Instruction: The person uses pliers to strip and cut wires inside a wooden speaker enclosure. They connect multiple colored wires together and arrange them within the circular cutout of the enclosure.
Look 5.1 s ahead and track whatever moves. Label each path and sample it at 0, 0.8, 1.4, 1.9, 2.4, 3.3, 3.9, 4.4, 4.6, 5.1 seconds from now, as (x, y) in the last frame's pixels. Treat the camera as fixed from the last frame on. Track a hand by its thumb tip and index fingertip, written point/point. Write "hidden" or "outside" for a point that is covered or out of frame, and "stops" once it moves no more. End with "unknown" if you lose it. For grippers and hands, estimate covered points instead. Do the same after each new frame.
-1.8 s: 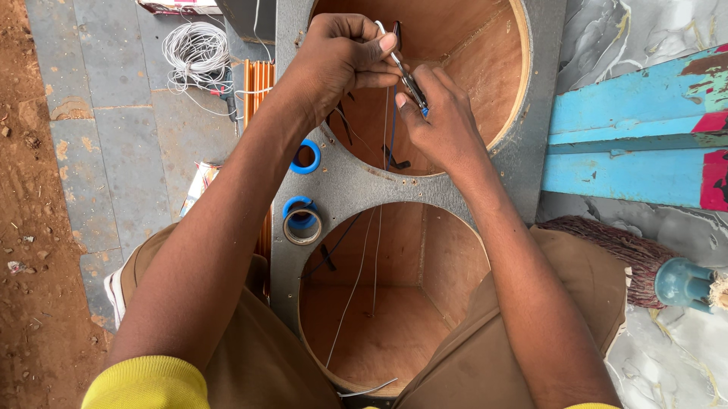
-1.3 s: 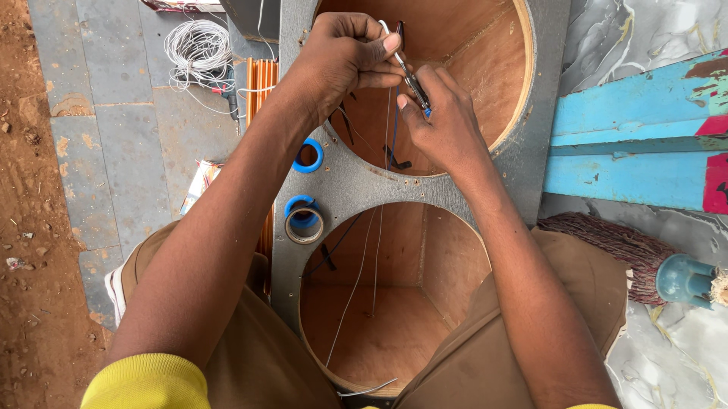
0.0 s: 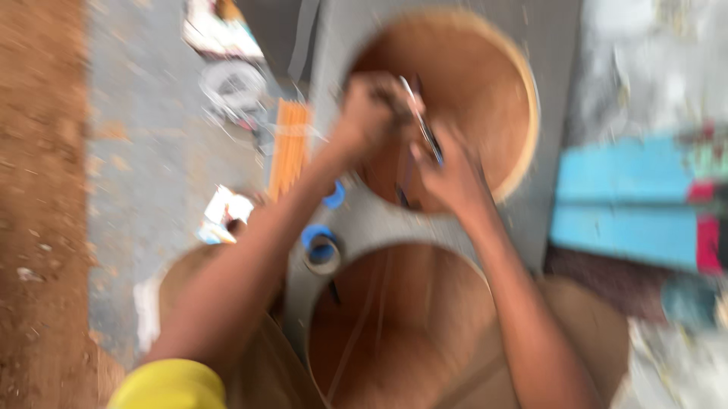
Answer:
blue-handled wire stripper pliers: (429, 137) (471, 133) (468, 137) (490, 124) (470, 136) (460, 146) (484, 144) (506, 130) (488, 133) (493, 134)
short white wire lead: (408, 91) (437, 124) (438, 141) (457, 142) (452, 111) (445, 120) (459, 116) (450, 97) (447, 97) (439, 113)
left hand: (414, 102)/(413, 108) (437, 132)/(429, 121) (441, 152)/(438, 127) (457, 159)/(438, 154) (453, 120)/(447, 125) (447, 129)/(441, 133) (481, 127)/(444, 123) (452, 109)/(455, 101) (450, 107)/(453, 104) (456, 118)/(452, 124)
right hand: (414, 147)/(430, 138) (445, 134)/(447, 134) (450, 136)/(460, 141) (468, 121)/(477, 129) (451, 143)/(458, 128) (443, 156)/(452, 148) (467, 141)/(491, 114) (495, 115)/(522, 81) (475, 117)/(462, 112) (475, 123)/(470, 121)

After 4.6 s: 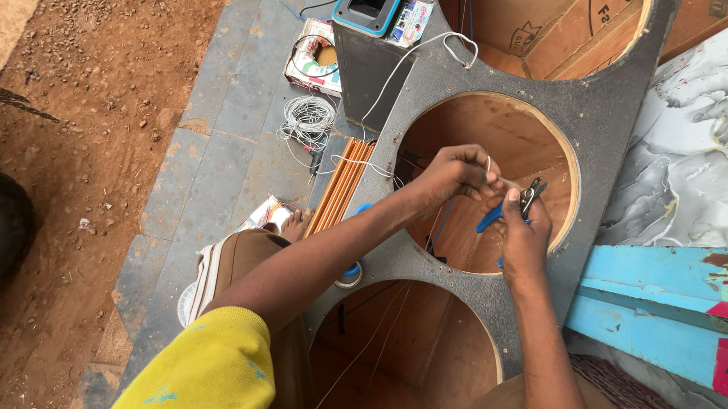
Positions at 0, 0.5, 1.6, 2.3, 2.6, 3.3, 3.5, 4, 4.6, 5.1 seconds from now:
blue-handled wire stripper pliers: (520, 206) (524, 207) (497, 213) (602, 211) (593, 201) (573, 226) (571, 222) (564, 230) stops
short white wire lead: (489, 166) (479, 178) (482, 185) (483, 160) (476, 163) (488, 176) (488, 177) (479, 195) (469, 186) (481, 185)
left hand: (490, 174)/(493, 172) (494, 186)/(489, 190) (489, 194)/(477, 192) (505, 168)/(480, 167) (492, 168)/(485, 172) (486, 178)/(488, 179) (489, 184)/(485, 186) (484, 202)/(472, 202) (476, 188)/(469, 183) (443, 127)/(435, 115)
right hand: (512, 189)/(500, 182) (510, 194)/(507, 192) (474, 215)/(486, 217) (595, 201)/(617, 193) (578, 205)/(599, 194) (531, 232)/(576, 217) (521, 227)/(571, 205) (486, 213)/(492, 212) (484, 214)/(480, 209) (505, 201)/(502, 201)

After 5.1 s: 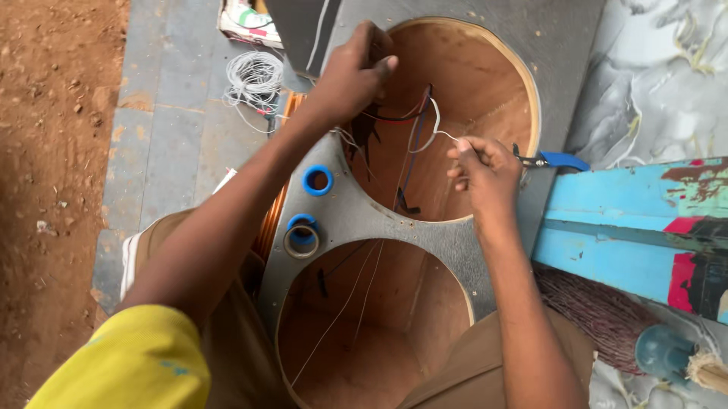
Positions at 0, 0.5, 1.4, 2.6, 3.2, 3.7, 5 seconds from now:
short white wire lead: (436, 127) (434, 123) (400, 129) (413, 183) (411, 185) (405, 187) (418, 192)
long white wire: (340, 133) (317, 126) (287, 174) (319, 114) (326, 114) (323, 115) (331, 118)
left hand: (389, 65)/(379, 53) (376, 174)/(375, 179) (396, 151)/(387, 151) (399, 162)/(396, 153) (399, 174)/(401, 175) (401, 171)/(402, 171) (403, 170)/(404, 165)
right hand: (462, 142)/(459, 142) (458, 134)/(458, 136) (418, 142)/(415, 144) (413, 150)/(412, 149) (418, 165)/(417, 155) (411, 175)/(413, 164) (424, 167)/(421, 171)

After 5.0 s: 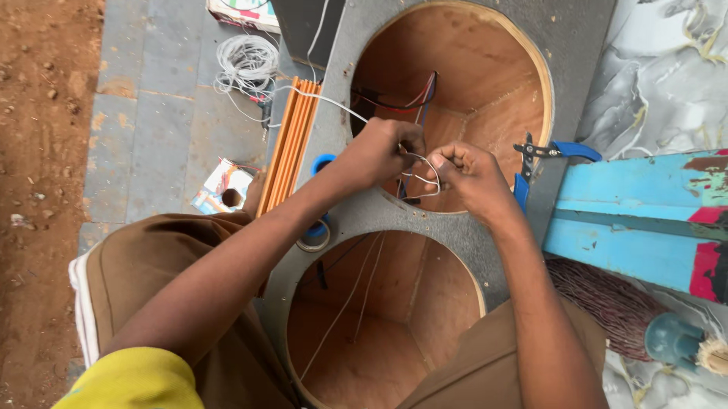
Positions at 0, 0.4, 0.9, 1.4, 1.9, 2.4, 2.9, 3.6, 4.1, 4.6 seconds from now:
short white wire lead: (429, 184) (427, 183) (423, 173) (419, 174) (420, 166) (424, 169) (423, 175) (417, 161) (417, 173) (420, 176)
left hand: (414, 161)/(414, 156) (410, 160)/(418, 156) (421, 154)/(413, 153) (418, 159)/(413, 153) (418, 154)/(418, 151) (418, 152)/(414, 149) (419, 148)/(416, 147) (418, 144)/(413, 143) (421, 144)/(417, 143) (415, 146)/(415, 142)
right hand: (435, 158)/(430, 162) (431, 153)/(429, 158) (431, 160)/(440, 151) (432, 157)/(432, 151) (433, 161)/(440, 157) (435, 158)/(448, 145) (433, 160)/(429, 161) (429, 156)/(444, 143) (427, 165)/(431, 159) (439, 150)/(433, 156)

